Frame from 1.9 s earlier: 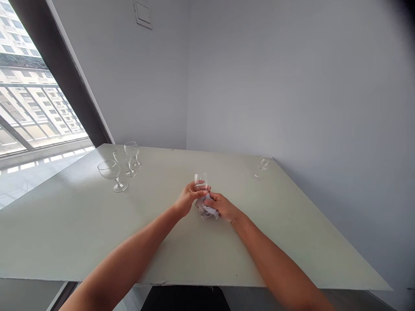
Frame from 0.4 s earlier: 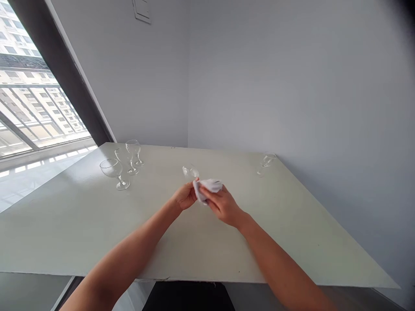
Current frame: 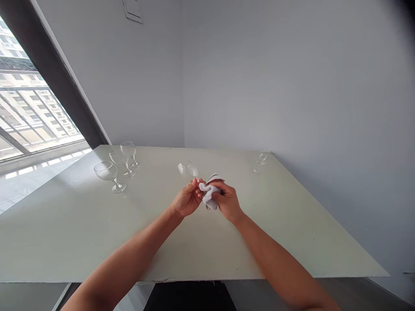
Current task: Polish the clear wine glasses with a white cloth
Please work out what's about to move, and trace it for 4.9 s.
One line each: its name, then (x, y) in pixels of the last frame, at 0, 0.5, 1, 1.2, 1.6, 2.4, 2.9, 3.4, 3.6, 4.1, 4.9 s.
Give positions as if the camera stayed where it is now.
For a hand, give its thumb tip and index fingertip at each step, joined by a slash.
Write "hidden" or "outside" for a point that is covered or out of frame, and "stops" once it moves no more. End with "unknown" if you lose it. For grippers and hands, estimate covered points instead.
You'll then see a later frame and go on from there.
white cloth: (211, 193) (210, 193) (195, 211) (202, 210) (206, 218) (213, 216) (208, 208) (208, 208) (211, 207) (201, 207) (213, 202)
clear wine glass: (191, 175) (195, 196) (175, 171) (181, 173) (185, 176) (210, 186) (246, 164) stops
left hand: (197, 179)/(201, 182) (207, 192)/(206, 191) (190, 176)/(189, 176) (194, 179)/(192, 178) (198, 182)/(197, 180) (211, 197)/(203, 189) (214, 208)/(211, 206) (214, 209)/(211, 205) (205, 193)/(203, 190) (142, 173)/(134, 172) (123, 180)/(115, 176)
right hand: (210, 191)/(208, 187) (213, 182)/(207, 186) (193, 207)/(191, 203) (203, 197)/(197, 193) (202, 208)/(197, 208) (205, 191)/(204, 195) (239, 170)/(239, 174) (243, 167)/(244, 168) (225, 177)/(224, 179) (199, 202)/(202, 209) (202, 207)/(201, 211)

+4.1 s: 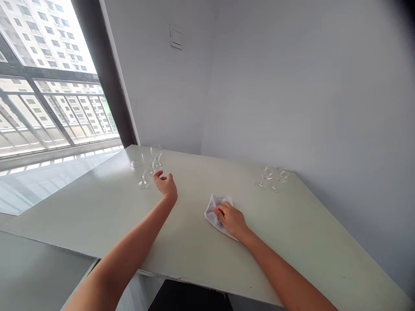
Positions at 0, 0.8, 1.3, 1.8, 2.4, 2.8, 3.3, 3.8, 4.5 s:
white cloth: (219, 213) (231, 210) (235, 219) (215, 209) (215, 212) (217, 218) (219, 217) (220, 213) (214, 216)
clear wine glass: (140, 172) (139, 172) (186, 173) (209, 194) (215, 202) (211, 209) (214, 207) (220, 201) (212, 208)
left hand: (168, 173)/(161, 171) (150, 177)/(143, 173) (185, 181)/(185, 179) (202, 197)/(206, 192) (206, 203)/(210, 196) (206, 215)/(201, 215) (211, 205)/(201, 214) (210, 202)/(210, 199) (207, 211)/(197, 210)
right hand: (217, 209)/(218, 216) (220, 214)/(218, 218) (248, 191)/(245, 197) (214, 204)/(210, 199) (216, 207)/(212, 207) (219, 215)/(215, 216) (224, 214)/(218, 214) (228, 204)/(222, 206) (215, 223)/(209, 224)

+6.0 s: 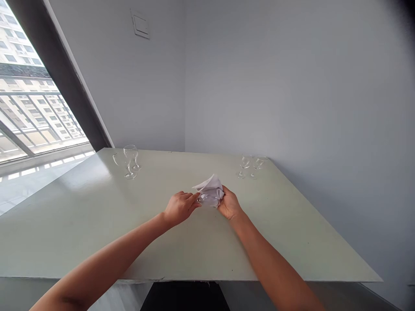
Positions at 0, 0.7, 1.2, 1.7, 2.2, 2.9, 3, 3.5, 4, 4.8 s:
white cloth: (209, 190) (212, 184) (209, 190) (200, 205) (203, 198) (194, 193) (193, 192) (197, 195) (189, 214) (193, 222)
clear wine glass: (207, 198) (210, 183) (210, 184) (198, 187) (193, 185) (181, 181) (179, 177) (177, 175) (186, 172) (220, 167)
left hand: (199, 204)/(199, 197) (205, 202)/(207, 187) (204, 201)/(206, 186) (203, 191)/(206, 190) (199, 189)/(202, 186) (191, 180)/(193, 186) (189, 177)/(192, 184) (193, 180)/(190, 177) (193, 183)/(191, 179) (204, 196)/(201, 189)
right hand: (216, 184)/(215, 187) (210, 192)/(207, 190) (208, 191)/(205, 190) (205, 191)/(200, 197) (209, 188)/(206, 191) (195, 205)/(185, 202) (195, 199)/(187, 196) (203, 183)/(200, 187) (200, 200)/(201, 197) (216, 176)/(216, 176)

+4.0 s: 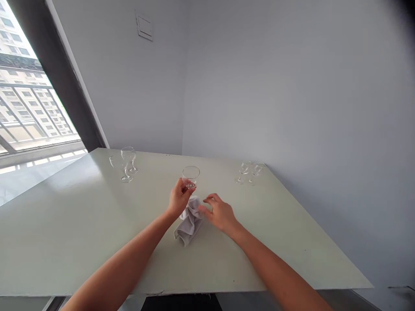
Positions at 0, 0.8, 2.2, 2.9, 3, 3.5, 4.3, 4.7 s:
white cloth: (189, 221) (193, 228) (191, 224) (192, 218) (195, 214) (214, 197) (201, 205) (201, 211)
clear wine glass: (190, 178) (221, 173) (231, 169) stops
clear wine glass: (120, 165) (120, 165) (120, 165) (125, 167) (135, 170) (188, 181) (195, 200) (198, 205)
left hand: (194, 189)/(192, 185) (204, 202)/(201, 194) (146, 174)/(134, 171) (134, 172)/(131, 171) (141, 173)/(139, 172) (180, 190)/(180, 188) (193, 205)/(188, 192) (195, 209)/(193, 199)
right hand: (201, 207)/(202, 203) (216, 181)/(215, 181) (200, 203)/(208, 216) (205, 207)/(204, 205) (209, 201)/(209, 200) (231, 185)/(227, 187) (204, 209)/(195, 200) (207, 219)/(195, 206)

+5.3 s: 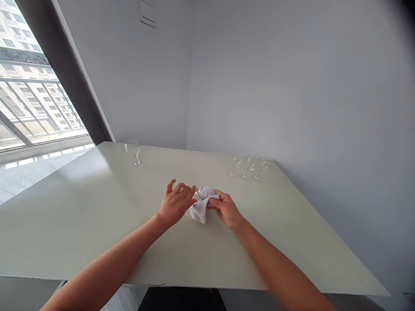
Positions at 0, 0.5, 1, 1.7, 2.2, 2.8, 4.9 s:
white cloth: (202, 204) (206, 211) (199, 210) (199, 217) (199, 213) (202, 214) (223, 194)
clear wine glass: (201, 194) (201, 205) (202, 199) (198, 206) (200, 202) (202, 198) (216, 187)
left hand: (194, 197)/(197, 189) (195, 209)/(187, 218) (196, 200)/(193, 195) (190, 207)/(185, 208) (192, 206)/(193, 201) (189, 199)/(197, 194) (208, 198)/(211, 187)
right hand: (209, 199)/(204, 195) (210, 218)/(206, 211) (207, 206)/(202, 200) (199, 224)/(196, 213) (208, 202)/(206, 207) (209, 199)/(207, 203) (229, 183)/(214, 184)

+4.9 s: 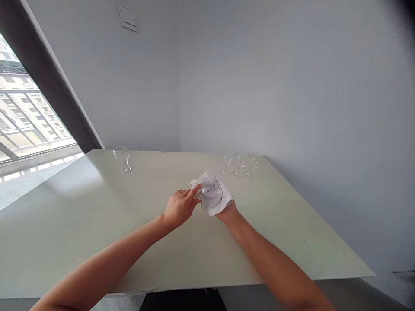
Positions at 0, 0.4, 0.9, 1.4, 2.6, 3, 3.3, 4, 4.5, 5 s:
white cloth: (213, 194) (214, 190) (210, 196) (201, 210) (205, 197) (203, 198) (202, 197) (190, 220) (192, 218) (193, 218)
clear wine glass: (204, 187) (211, 182) (213, 177) (192, 190) (178, 183) (178, 182) (182, 196) (170, 188) (238, 176) (257, 172)
left hand: (198, 199)/(201, 188) (203, 198)/(204, 178) (202, 192)/(204, 179) (200, 192)/(197, 185) (183, 184)/(187, 181) (188, 188)/(181, 178) (197, 202)/(184, 187) (189, 195)/(172, 182) (208, 214)/(204, 191) (202, 209)/(202, 192)
right hand: (218, 182)/(204, 184) (218, 186)/(207, 184) (213, 186)/(205, 186) (197, 206)/(196, 206) (206, 196)/(203, 194) (204, 193)/(200, 190) (197, 197)/(195, 199) (199, 197)/(199, 188) (227, 185)/(225, 185) (251, 180)/(252, 184)

